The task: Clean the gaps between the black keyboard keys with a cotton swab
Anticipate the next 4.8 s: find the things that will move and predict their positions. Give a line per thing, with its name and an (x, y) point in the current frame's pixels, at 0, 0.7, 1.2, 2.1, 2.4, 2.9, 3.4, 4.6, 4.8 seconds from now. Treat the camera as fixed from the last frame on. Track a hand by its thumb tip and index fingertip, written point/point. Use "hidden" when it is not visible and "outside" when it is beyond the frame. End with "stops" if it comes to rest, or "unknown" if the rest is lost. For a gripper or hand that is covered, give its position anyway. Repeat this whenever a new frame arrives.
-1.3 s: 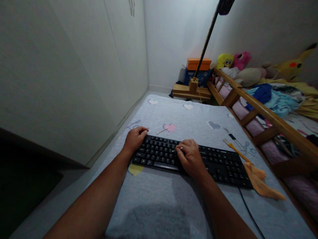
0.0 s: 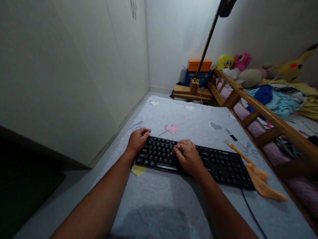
right hand: (174, 148)/(173, 153) (175, 147)/(172, 150) (170, 146)/(167, 149) (173, 147)/(170, 149) (171, 148)/(167, 150) (175, 148)/(172, 151) (174, 148)/(172, 152) (171, 151)/(168, 154) (173, 150)/(170, 154)

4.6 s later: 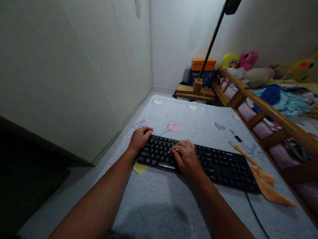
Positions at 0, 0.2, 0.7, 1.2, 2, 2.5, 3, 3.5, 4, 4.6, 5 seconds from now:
cotton swab with white tips: (174, 150) (176, 150) (176, 149) (174, 149) (173, 147) (173, 143) stops
right hand: (173, 150)/(170, 153) (175, 149)/(172, 153) (174, 149)/(172, 153) (173, 149)/(169, 151) (171, 148)/(169, 151) (171, 144)/(170, 148) (170, 146)/(169, 150) (170, 144)/(167, 147) (168, 144)/(165, 147) (171, 144)/(169, 148) (170, 144)/(168, 147)

